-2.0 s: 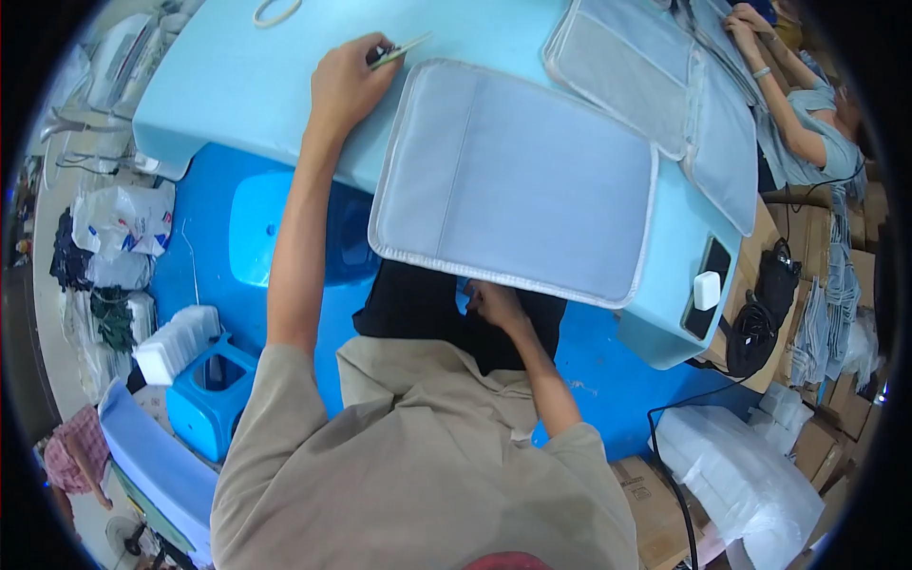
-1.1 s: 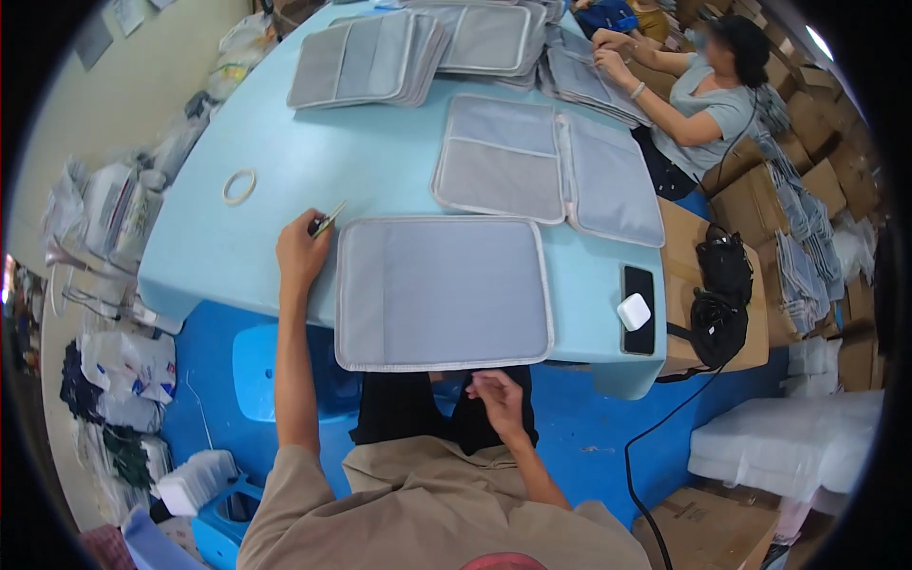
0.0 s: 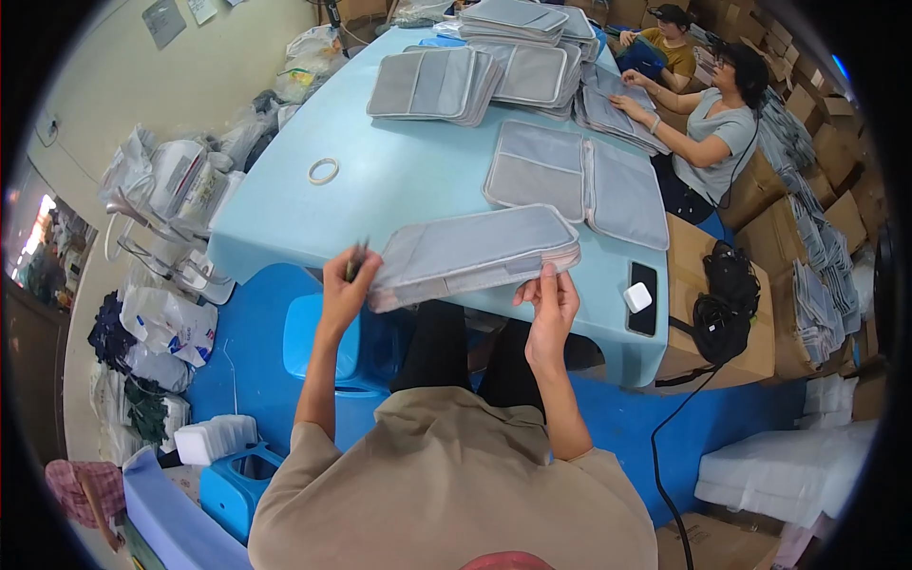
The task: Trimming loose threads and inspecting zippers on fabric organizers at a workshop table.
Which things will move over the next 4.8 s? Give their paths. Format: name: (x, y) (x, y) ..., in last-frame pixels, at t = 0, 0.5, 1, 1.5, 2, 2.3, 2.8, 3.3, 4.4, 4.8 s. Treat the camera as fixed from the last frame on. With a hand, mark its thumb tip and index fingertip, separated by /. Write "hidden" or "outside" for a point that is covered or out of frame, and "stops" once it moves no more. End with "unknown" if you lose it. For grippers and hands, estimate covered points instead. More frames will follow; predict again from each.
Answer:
small thread snips: (356, 261) (366, 258) (355, 192) (384, 267) (381, 275) (366, 264) (336, 292) (376, 287) (412, 331) (425, 332)
gray organizer with pink lining: (475, 256) (470, 222) (466, 215) (492, 264) (484, 280) (479, 273) (468, 234) (483, 188) (481, 260) (481, 260)
left hand: (375, 256)/(375, 264) (396, 253)/(382, 252) (388, 191)/(376, 201) (408, 280)/(404, 273) (411, 276)/(403, 282) (395, 263)/(387, 267) (361, 287)/(354, 294) (402, 283)/(395, 291) (399, 326)/(421, 329) (434, 332)/(421, 323)
right hand: (552, 263)/(532, 277) (532, 204)/(521, 228) (539, 206)/(524, 228) (574, 268)/(565, 282) (518, 333)/(533, 330) (480, 334)/(489, 333) (483, 245)/(491, 241) (518, 207)/(525, 208) (445, 300)/(440, 295) (449, 299)/(441, 294)

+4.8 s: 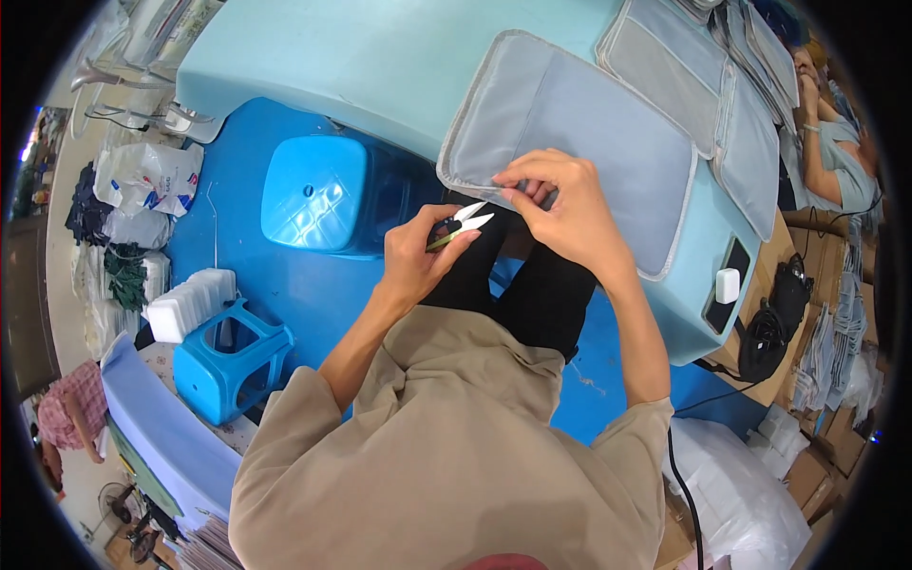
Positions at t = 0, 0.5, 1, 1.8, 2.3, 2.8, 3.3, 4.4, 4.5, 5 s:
small thread snips: (459, 225) (455, 215) (458, 216) (457, 221) (452, 208) stops
left hand: (472, 229)/(455, 210) (491, 209)/(488, 201) (491, 202)/(489, 199) (487, 207)/(485, 202) (491, 200)/(494, 203) (488, 202)/(489, 204) (491, 205)/(488, 199) (490, 200)/(484, 200) stops

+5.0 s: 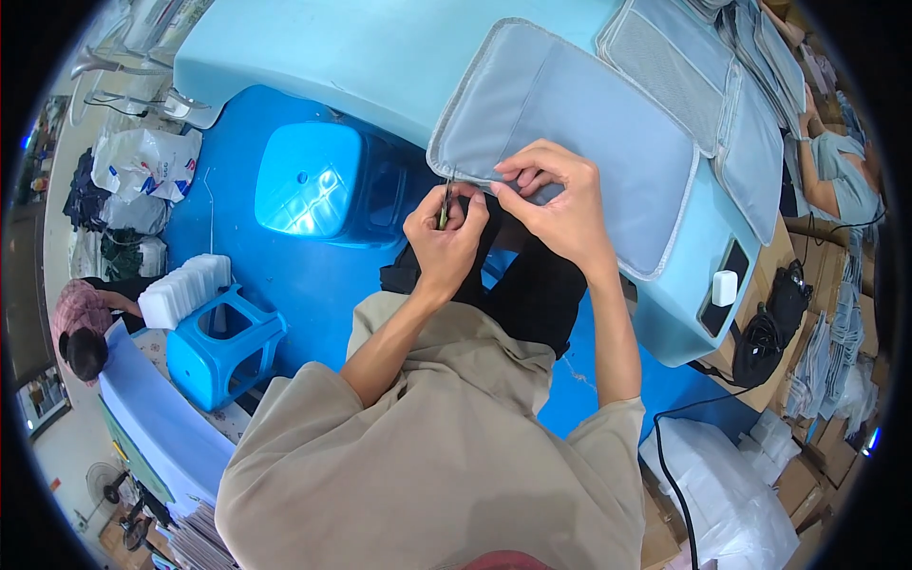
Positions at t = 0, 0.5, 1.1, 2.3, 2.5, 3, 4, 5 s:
small thread snips: (446, 204) (439, 205) (383, 233) (434, 205) (442, 199) (441, 198) (389, 196) (608, 217)
gray organizer with pink lining: (569, 141) (568, 146) (568, 146) (569, 153) (569, 150) (569, 151) (579, 145) (528, 129)
left hand: (478, 194)/(472, 193) (473, 198)/(468, 199) (410, 224)/(409, 221) (446, 210)/(434, 189) (457, 206)/(446, 186) (455, 199)/(447, 181) (388, 199)/(397, 208) (609, 231)/(596, 205)
right hand: (503, 187)/(504, 169) (489, 251)/(495, 248) (494, 191)/(489, 198) (488, 188)/(484, 184) (487, 186)/(490, 184) (486, 186)/(492, 183) (561, 298)/(562, 320) (547, 260)/(552, 274)

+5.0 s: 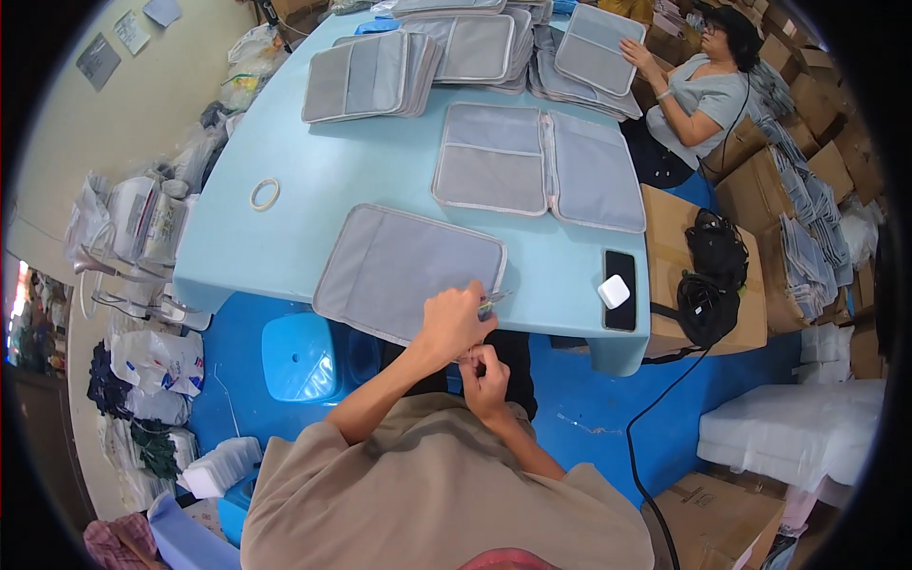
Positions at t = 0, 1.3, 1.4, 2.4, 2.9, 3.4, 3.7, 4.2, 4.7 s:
small thread snips: (487, 304) (406, 339) (404, 339) (232, 295) (217, 234) (481, 100) (556, 173) (606, 234) (494, 136)
gray organizer with pink lining: (410, 276) (380, 316) (377, 317) (340, 277) (347, 232) (448, 115) (529, 145) (548, 166) (550, 159)
left hand: (492, 312)/(476, 301) (412, 341)/(402, 333) (412, 344)/(402, 336) (251, 277)/(257, 278) (239, 221)/(249, 220) (510, 99)/(499, 90) (596, 179)/(601, 169) (596, 233)/(601, 226) (494, 142)/(484, 144)
right hand: (460, 352)/(469, 359) (414, 344)/(402, 338) (415, 340)/(401, 337) (412, 375)/(445, 359) (402, 372)/(415, 363) (407, 239)/(396, 258) (427, 229)/(420, 226) (422, 311)/(419, 309) (541, 159)/(552, 180)

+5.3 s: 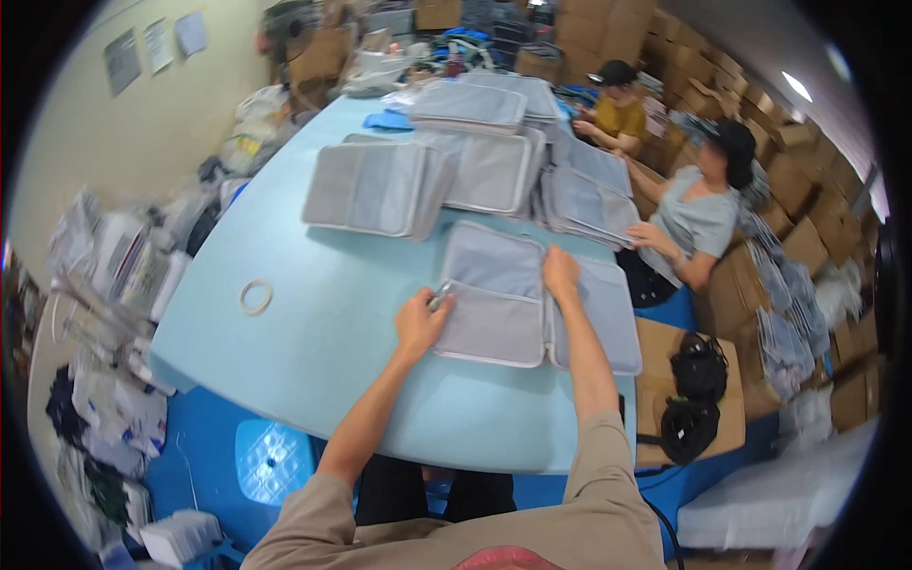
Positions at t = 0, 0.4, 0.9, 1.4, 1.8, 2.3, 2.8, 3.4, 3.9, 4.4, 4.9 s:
small thread snips: (437, 296) (440, 285) (382, 332) (301, 397) (356, 464) (312, 470) (297, 438) (337, 452) (363, 466) (345, 459) (348, 459)
gray organizer with mesh pocket: (365, 188) (365, 188) (351, 191) (339, 366) (371, 415) (373, 413) (402, 418) (440, 423) (439, 430) (446, 423) (446, 421)
left hand: (450, 300)/(432, 305) (441, 276)/(438, 279) (368, 217)/(374, 230) (317, 385)/(320, 400) (367, 454)/(376, 462) (323, 461)/(333, 465) (310, 432)/(318, 432) (353, 447)/(359, 451) (379, 465)/(385, 468) (361, 457)/(367, 461) (363, 456)/(369, 460)
right hand: (546, 256)/(548, 256) (557, 268)/(565, 279) (454, 446)/(475, 463) (447, 460)/(470, 476) (454, 469)/(445, 488) (426, 467)/(424, 489) (474, 482)/(465, 503) (508, 489)/(515, 508) (412, 452)/(392, 442) (401, 453)/(391, 447) (415, 456)/(408, 450)

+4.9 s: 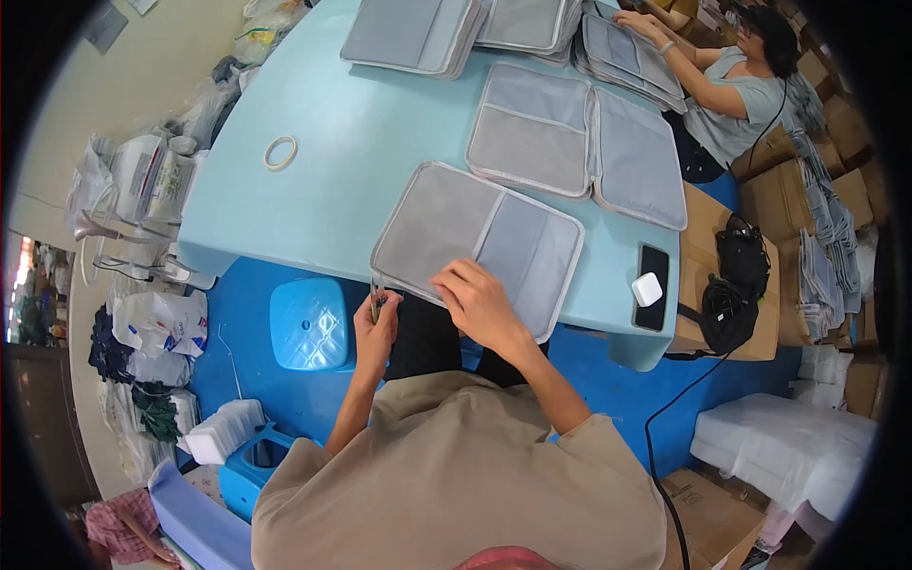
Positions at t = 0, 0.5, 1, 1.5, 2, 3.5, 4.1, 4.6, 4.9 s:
small thread snips: (376, 299) (368, 297) (368, 300) (371, 296) (371, 298) (383, 306) (404, 304) stops
left hand: (392, 295)/(398, 299) (386, 293)/(391, 297) (385, 293)/(388, 294) (389, 290)/(394, 294) (389, 292)/(395, 295) (400, 298)/(395, 288) (418, 307)/(405, 296) stops
right hand: (447, 290)/(439, 283) (443, 290)/(430, 279) (400, 418)/(403, 414) (370, 538)/(386, 549) (437, 306)/(448, 285) (447, 290)/(440, 278) (443, 284)/(439, 271) (440, 286)/(438, 279) (439, 288)/(437, 279)

